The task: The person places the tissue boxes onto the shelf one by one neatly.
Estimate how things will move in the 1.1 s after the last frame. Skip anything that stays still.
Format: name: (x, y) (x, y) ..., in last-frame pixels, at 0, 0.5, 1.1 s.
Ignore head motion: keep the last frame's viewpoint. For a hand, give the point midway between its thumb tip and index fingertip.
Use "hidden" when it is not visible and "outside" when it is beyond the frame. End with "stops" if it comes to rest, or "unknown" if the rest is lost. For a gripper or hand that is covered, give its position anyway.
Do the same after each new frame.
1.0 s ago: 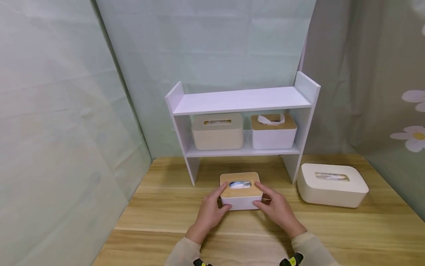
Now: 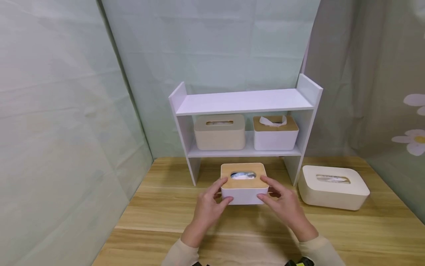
white tissue box with wooden lid: (244, 183) (245, 182) (253, 164)
left hand: (223, 189) (223, 188) (228, 171)
right hand: (253, 188) (255, 186) (264, 171)

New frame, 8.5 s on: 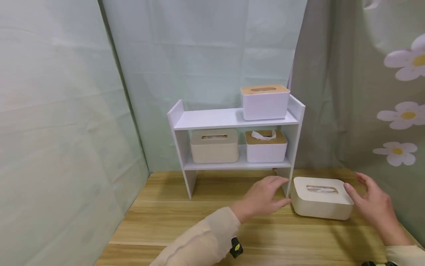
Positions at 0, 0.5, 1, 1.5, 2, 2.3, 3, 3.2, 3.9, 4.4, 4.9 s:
cream rounded tissue box: (322, 197) (321, 197) (321, 197) (320, 200) (317, 205) (311, 208) (294, 210) (287, 210) (262, 210) (246, 209) (244, 208)

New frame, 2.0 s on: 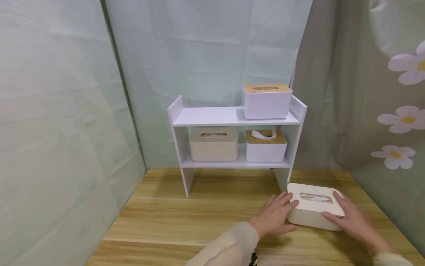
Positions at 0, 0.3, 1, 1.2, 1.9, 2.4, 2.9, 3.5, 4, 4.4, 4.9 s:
cream rounded tissue box: (315, 206) (309, 209) (292, 211) (285, 210) (261, 210) (245, 208) (243, 208) (242, 207) (243, 207) (243, 207) (242, 203)
right hand: (323, 201) (317, 204) (298, 207) (292, 207) (265, 206) (249, 204) (250, 205) stops

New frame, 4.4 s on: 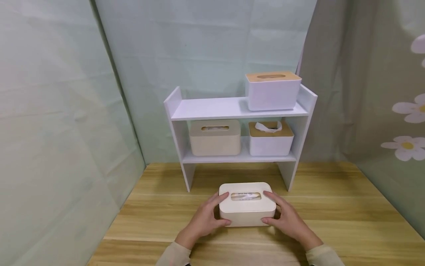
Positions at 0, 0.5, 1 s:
cream rounded tissue box: (247, 204) (247, 200) (247, 195)

